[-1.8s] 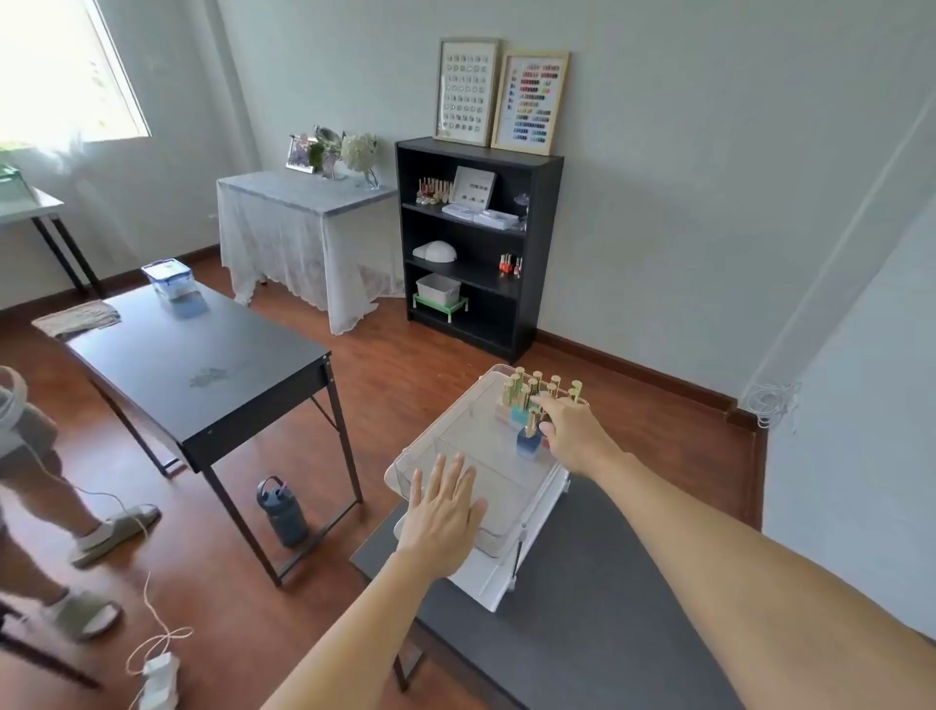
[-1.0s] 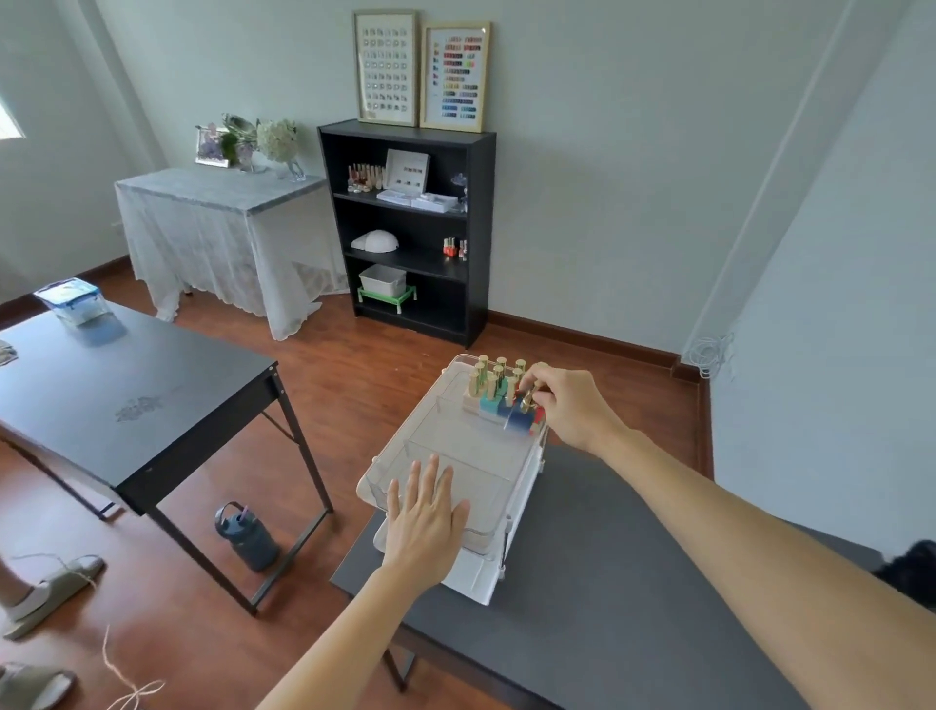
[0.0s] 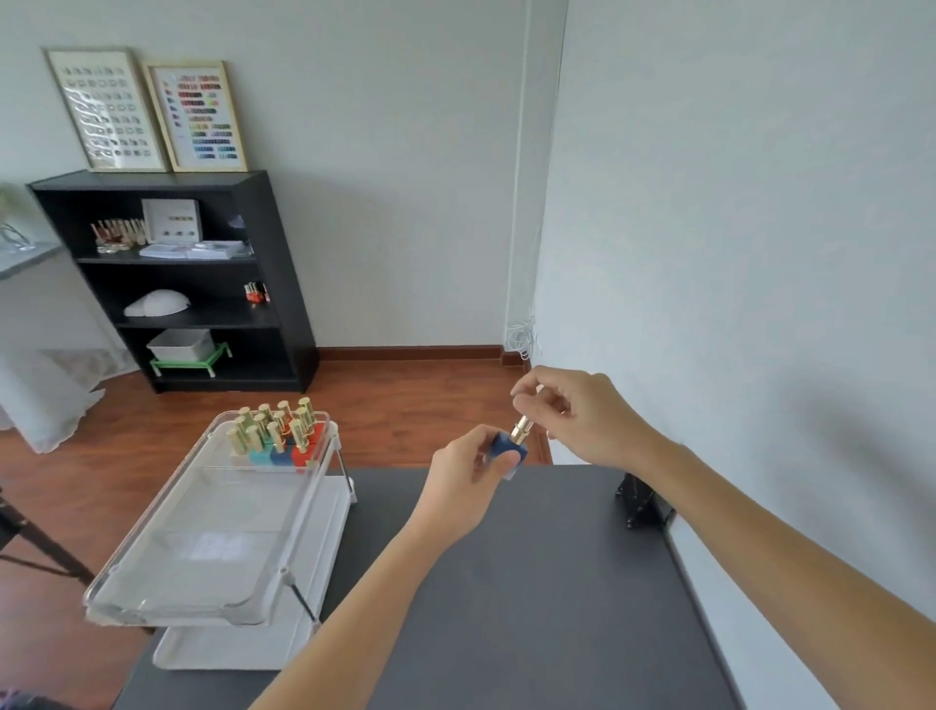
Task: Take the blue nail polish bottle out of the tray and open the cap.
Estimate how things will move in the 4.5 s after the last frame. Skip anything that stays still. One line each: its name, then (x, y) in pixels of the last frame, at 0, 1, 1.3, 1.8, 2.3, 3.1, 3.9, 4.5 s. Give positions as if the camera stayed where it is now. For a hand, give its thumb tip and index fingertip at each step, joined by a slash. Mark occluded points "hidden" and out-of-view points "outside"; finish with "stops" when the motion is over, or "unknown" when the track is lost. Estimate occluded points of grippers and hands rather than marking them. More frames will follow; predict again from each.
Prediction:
blue nail polish bottle: (506, 451) (480, 405) (480, 401) (482, 399) (481, 401) (479, 389) (479, 379) (482, 382)
gold nail polish cap with brush: (524, 425) (501, 380) (504, 371) (507, 368) (506, 375) (520, 358) (542, 344) (552, 343)
left hand: (509, 451)/(517, 452) (487, 403)/(491, 402) (488, 399)/(492, 398) (490, 400)/(493, 397) (489, 399)/(491, 394) (486, 387)/(489, 382) stops
right hand: (516, 400)/(517, 407) (491, 360)/(504, 360) (511, 373)/(500, 373) (508, 377)/(498, 366) (494, 364)/(509, 371) (508, 368)/(504, 369) (530, 349)/(525, 355) (541, 348)/(534, 352)

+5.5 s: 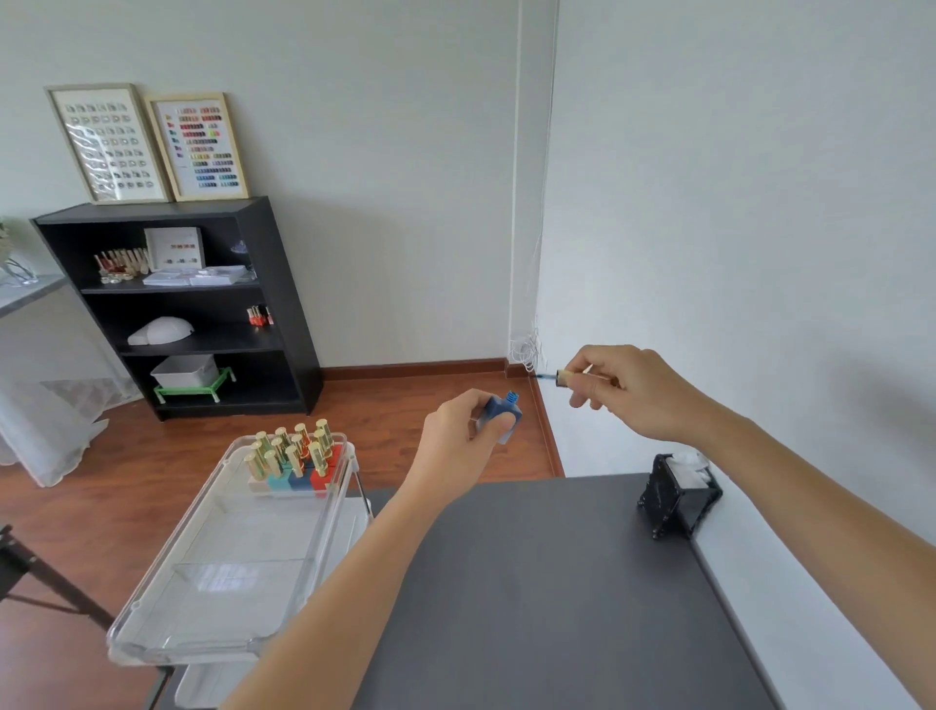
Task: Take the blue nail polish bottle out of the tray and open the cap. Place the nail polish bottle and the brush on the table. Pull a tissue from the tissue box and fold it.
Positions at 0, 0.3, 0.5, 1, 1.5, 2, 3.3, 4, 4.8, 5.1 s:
blue nail polish bottle: (499, 414) (486, 506) (481, 516) (458, 569) (446, 580) hidden (450, 583) stops
gold nail polish cap with brush: (579, 381) (564, 492) (563, 515) (558, 560) (563, 567) stops
small white tissue: hidden hidden hidden hidden hidden hidden (687, 453) (626, 414) (492, 454) (482, 483)
left hand: (507, 424)/(507, 421) (495, 515)/(494, 505) (490, 525)/(487, 514) (469, 576)/(459, 569) (457, 584)/(449, 574) (464, 541)/(451, 498) (692, 494)/(662, 449) (612, 417)/(604, 402) (479, 445)/(479, 444) (466, 476)/(467, 488)
right hand: (565, 390)/(568, 404) (556, 499)/(564, 505) (558, 531)/(563, 529) (554, 582)/(561, 574) (563, 586)/(564, 575) (638, 580)/(613, 547) (713, 450)/(707, 458) (646, 403)/(648, 409) (493, 449)/(490, 453) (480, 483)/(475, 474)

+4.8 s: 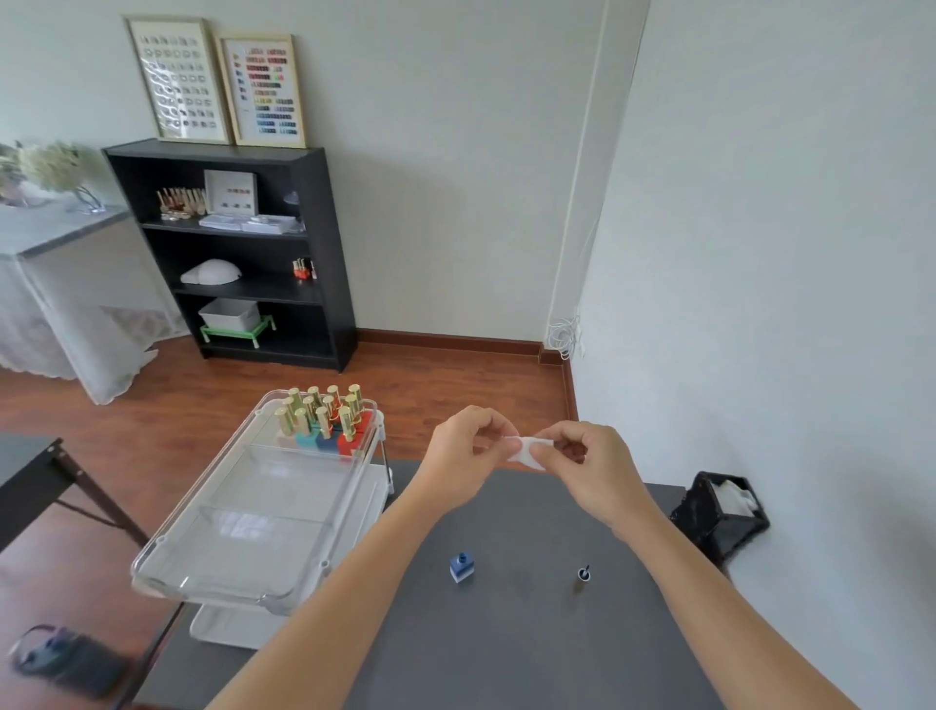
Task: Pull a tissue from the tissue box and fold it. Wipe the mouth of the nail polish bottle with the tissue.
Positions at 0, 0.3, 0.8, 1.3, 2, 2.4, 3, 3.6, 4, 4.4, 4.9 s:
blue nail polish bottle: (462, 568) (462, 568) (462, 568) (475, 550) (528, 482) (540, 449) (559, 436) (557, 419) (560, 407) (558, 397) (557, 389)
small white tissue: (528, 451) (513, 478) (521, 532) (544, 534) (546, 462) (553, 428) (569, 399) (566, 391) (569, 384) (568, 370) (569, 366)
left hand: (516, 440)/(516, 438) (497, 468)/(496, 480) (464, 591)/(451, 556) (486, 560)/(474, 564) (537, 488)/(520, 500) (554, 462)/(542, 479) (564, 430)/(584, 438) (570, 427)/(566, 433) (569, 417)/(557, 427) (566, 401)/(568, 409) (570, 401)/(561, 407)
right hand: (531, 446)/(527, 450) (510, 478)/(506, 468) (526, 534)/(523, 528) (550, 539)/(549, 530) (573, 453)/(552, 445) (551, 428)/(561, 419) (586, 401)/(581, 396) (573, 389)/(568, 374) (578, 385)/(572, 376) (573, 367)/(576, 351) (573, 373)/(578, 349)

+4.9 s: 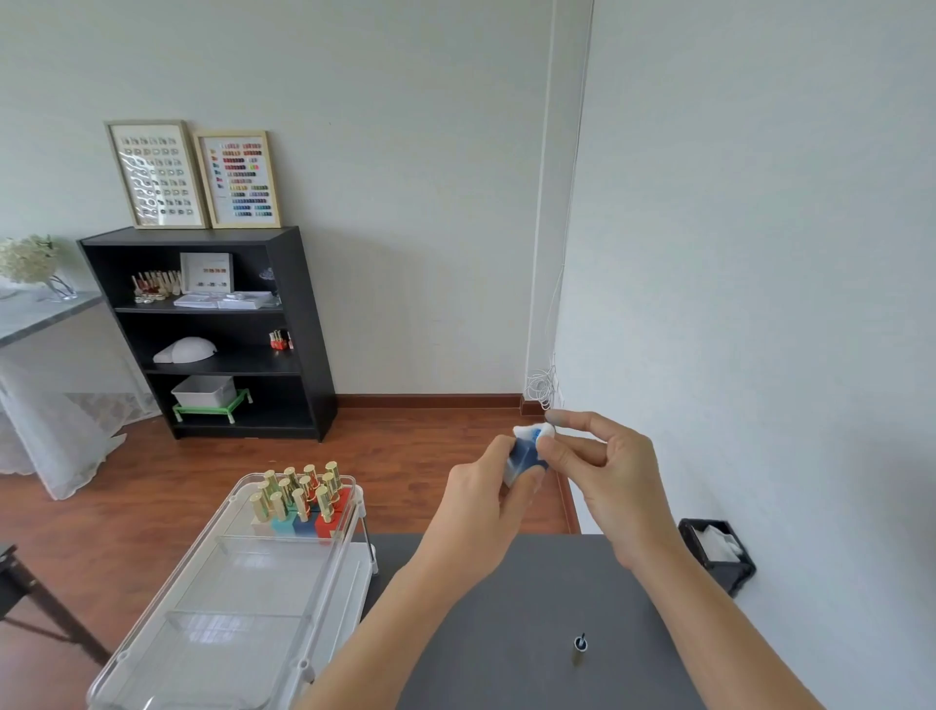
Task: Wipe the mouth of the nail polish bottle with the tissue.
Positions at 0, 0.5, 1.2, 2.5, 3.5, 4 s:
blue nail polish bottle: (525, 457) (534, 464) (539, 473) (522, 456) (542, 454) (550, 464)
small white tissue: (534, 433) (539, 436) (546, 448) (563, 444) stops
left hand: (538, 467)/(530, 474) (539, 468)/(542, 466) (549, 480)/(544, 482) (533, 463)/(529, 458) (552, 462)/(543, 464) (560, 473)/(549, 479)
right hand: (538, 440)/(541, 416) (543, 435)/(545, 427) (559, 451)/(540, 423) (571, 432)/(587, 430) (559, 425)/(581, 423) (568, 440)/(566, 419)

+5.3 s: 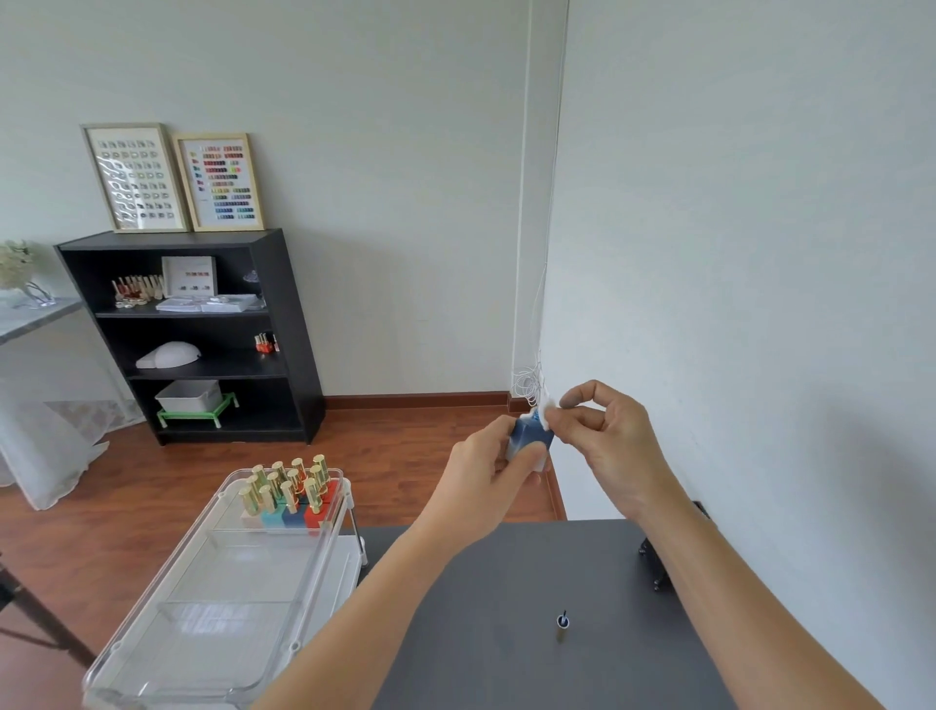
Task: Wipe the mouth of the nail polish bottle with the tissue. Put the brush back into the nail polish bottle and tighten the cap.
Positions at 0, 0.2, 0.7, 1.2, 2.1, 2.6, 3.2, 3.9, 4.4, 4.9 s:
blue nail polish bottle: (531, 438) (537, 433) (522, 440) (524, 481) (523, 577) (515, 588) (509, 556) (474, 450) stops
gold nail polish cap with brush: (562, 625) (562, 625) (562, 625) (562, 625) (562, 625) (562, 625) (567, 546) (544, 408) (524, 403) (497, 422)
small white tissue: (544, 410) (544, 406) (537, 421) (540, 463) (600, 666) (603, 659) stops
left hand: (536, 444)/(538, 446) (540, 435)/(548, 428) (534, 445)/(523, 450) (531, 491)/(528, 498) (526, 589)/(530, 578) (517, 600)/(521, 588) (514, 567)/(516, 558) (483, 458)/(487, 443) stops
right hand: (540, 410)/(560, 412) (556, 403)/(555, 401) (536, 412)/(561, 427) (537, 459)/(558, 463) (613, 666)/(603, 660) (585, 648)/(576, 610) (557, 553)/(566, 558) (541, 413)/(542, 402) (522, 407)/(522, 397) (502, 407)/(511, 413)

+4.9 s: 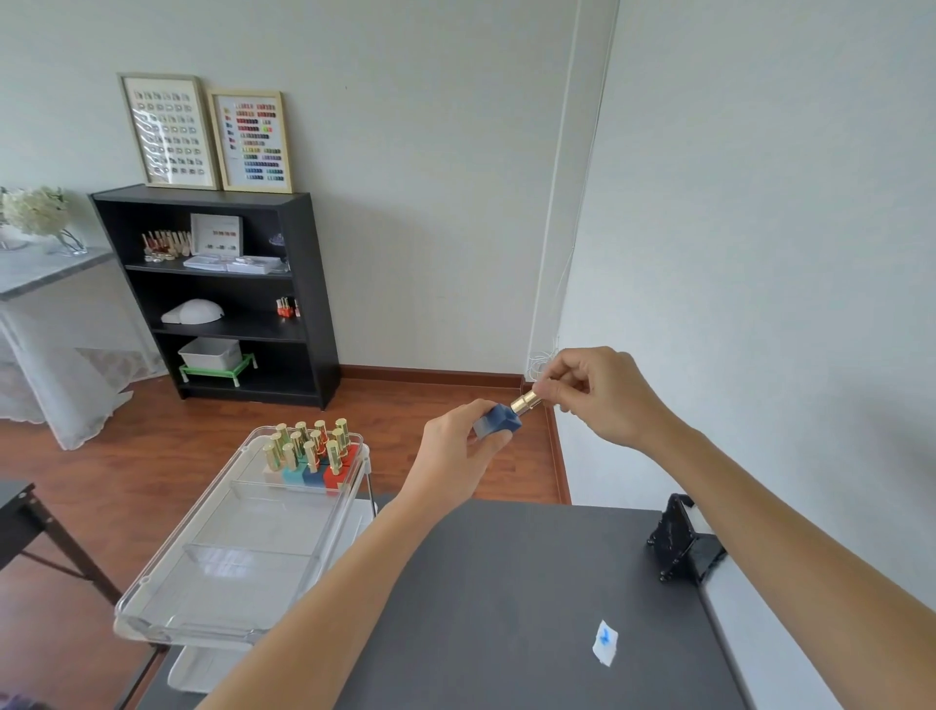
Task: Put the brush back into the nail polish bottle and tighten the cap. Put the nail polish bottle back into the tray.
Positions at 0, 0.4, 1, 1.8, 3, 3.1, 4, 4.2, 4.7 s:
blue nail polish bottle: (497, 422) (497, 429) (498, 431) (502, 433) (473, 443) (468, 441) (304, 510) stops
gold nail polish cap with brush: (528, 400) (532, 405) (530, 410) (536, 407) (500, 417) (494, 416) (319, 479) (303, 482) (298, 485)
left hand: (507, 428)/(513, 415) (507, 436)/(515, 426) (508, 438)/(512, 428) (512, 437)/(523, 434) (481, 447)/(482, 437) (475, 445)/(475, 435) (308, 522)/(299, 498) (276, 584)/(261, 561) (276, 595)/(279, 570)
right hand: (533, 385)/(541, 392) (529, 371)/(550, 406) (529, 382)/(549, 416) (540, 412)/(533, 407) (504, 411)/(502, 410) (500, 411)/(500, 412) (326, 471)/(322, 465) (309, 474)/(310, 461) (292, 487)/(304, 477)

